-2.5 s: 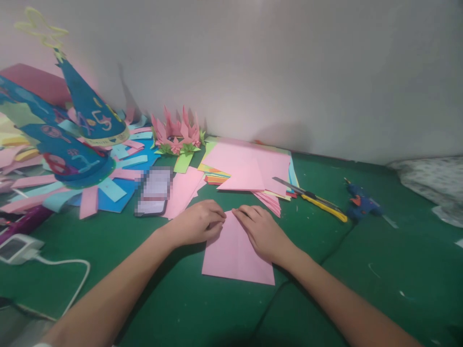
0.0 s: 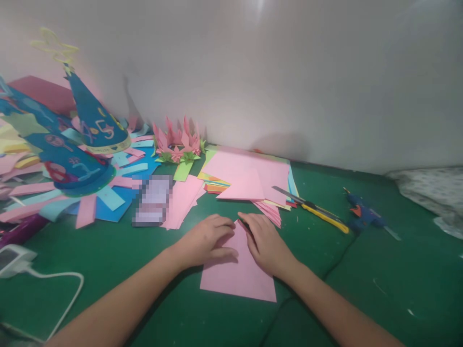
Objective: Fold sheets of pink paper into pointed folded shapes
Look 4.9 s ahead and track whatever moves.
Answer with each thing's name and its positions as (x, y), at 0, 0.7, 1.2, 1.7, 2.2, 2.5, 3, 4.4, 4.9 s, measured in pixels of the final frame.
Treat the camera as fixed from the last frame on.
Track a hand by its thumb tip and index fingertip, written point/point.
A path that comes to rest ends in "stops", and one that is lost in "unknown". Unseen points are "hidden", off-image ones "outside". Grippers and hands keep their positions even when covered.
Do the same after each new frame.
pink paper sheet with folded corners: (238, 264) (239, 263) (242, 263) (257, 251) (251, 246) (250, 245) (238, 237) (230, 236) (231, 237)
left hand: (237, 253)/(235, 240) (226, 236)/(239, 229) (233, 235)/(239, 230) (235, 247)/(227, 241) (230, 256)/(227, 257) (232, 257)/(229, 256) (233, 266)/(227, 271) (248, 271)/(250, 249) (245, 270)/(250, 246)
right hand: (249, 232)/(238, 216) (249, 231)/(238, 217) (248, 232)/(238, 219) (232, 251)/(225, 228) (234, 262)/(225, 229) (233, 259)/(226, 228) (238, 257)/(219, 235) (252, 228)/(248, 206) (252, 223)/(248, 219)

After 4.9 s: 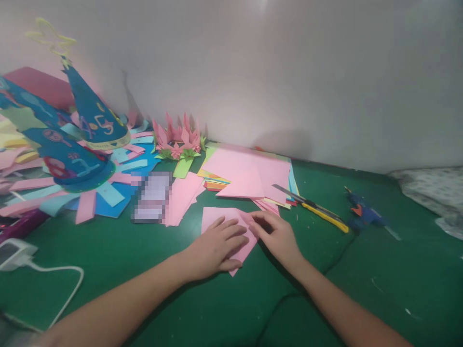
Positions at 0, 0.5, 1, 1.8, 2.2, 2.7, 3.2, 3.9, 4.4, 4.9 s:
left hand: (244, 268)/(249, 244) (239, 266)/(233, 226) (241, 265)/(232, 215) stops
right hand: (252, 221)/(248, 217) (245, 234)/(233, 229) (243, 238)/(231, 233) stops

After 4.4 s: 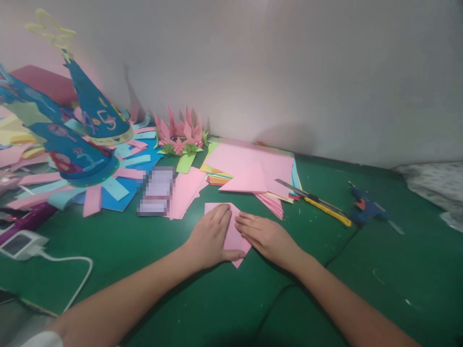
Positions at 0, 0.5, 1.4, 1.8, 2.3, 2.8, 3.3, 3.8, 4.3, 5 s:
left hand: (247, 257)/(234, 214) (246, 257)/(235, 211) (246, 256)/(239, 215) (247, 258)/(238, 214) (246, 258)/(237, 213) (244, 258)/(239, 214) (223, 210)/(219, 198) (221, 211)/(218, 191) (218, 213)/(224, 209) (231, 229)/(234, 229)
right hand: (245, 234)/(234, 227) (244, 234)/(234, 228) (244, 234)/(233, 228) (246, 222)/(236, 213) (254, 220)/(259, 235) (257, 220)/(249, 223) (244, 235)/(233, 226) stops

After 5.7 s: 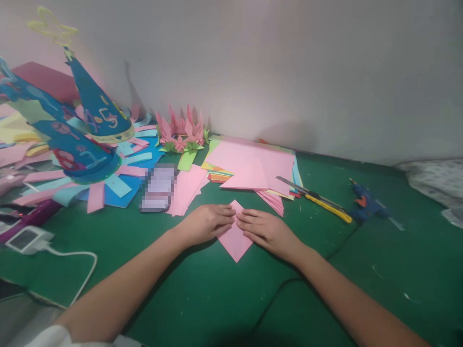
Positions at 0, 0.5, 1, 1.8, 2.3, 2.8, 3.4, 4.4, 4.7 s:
left hand: (233, 226)/(238, 225) (234, 226)/(236, 228) (231, 224)/(235, 221) (229, 217)/(234, 213) (227, 216)/(234, 206) (220, 218)/(215, 225) (215, 218)/(208, 227) (231, 216)/(235, 220) (230, 218)/(242, 212)
right hand: (246, 232)/(235, 225) (246, 232)/(234, 225) (242, 234)/(232, 224) (242, 234)/(232, 225) (243, 234)/(232, 225) (243, 234)/(233, 226) (243, 234)/(232, 225) (244, 225)/(244, 214) (258, 210)/(255, 196)

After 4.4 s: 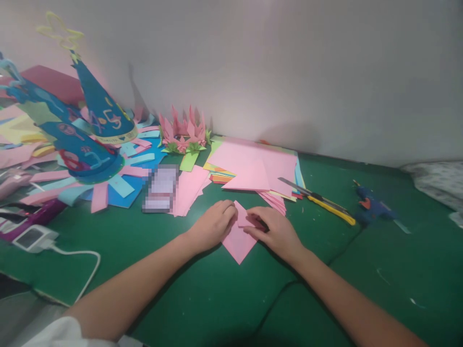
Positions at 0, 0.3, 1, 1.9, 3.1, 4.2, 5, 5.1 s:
left hand: (233, 217)/(237, 221) (232, 219)/(244, 213) (235, 221)/(245, 213) (231, 220)/(244, 211) (232, 222)/(244, 209) (232, 221)/(246, 211) (231, 221)/(242, 212) (230, 220)/(240, 210)
right hand: (245, 227)/(245, 215) (260, 211)/(257, 197) (259, 211)/(250, 209) (256, 215)/(250, 216) (260, 216)/(249, 216) (255, 213)/(247, 208) stops

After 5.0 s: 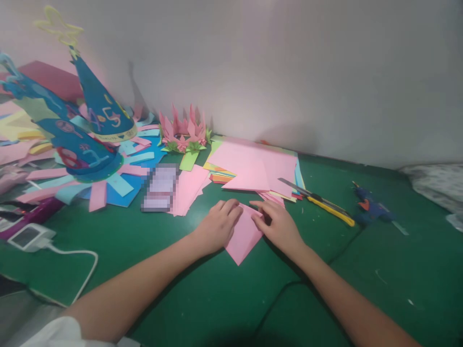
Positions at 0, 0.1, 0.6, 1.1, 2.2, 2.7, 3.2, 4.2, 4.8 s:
left hand: (231, 221)/(242, 212) (230, 220)/(240, 211) (233, 220)/(242, 214) (239, 224)/(242, 212) (222, 205)/(223, 202) (225, 211)/(229, 213) (223, 212)/(227, 214) (224, 214)/(226, 222) (223, 217)/(226, 224)
right hand: (254, 213)/(249, 205) (253, 214)/(247, 208) (251, 217)/(248, 223) (250, 222)/(242, 221) (246, 221)/(238, 210) stops

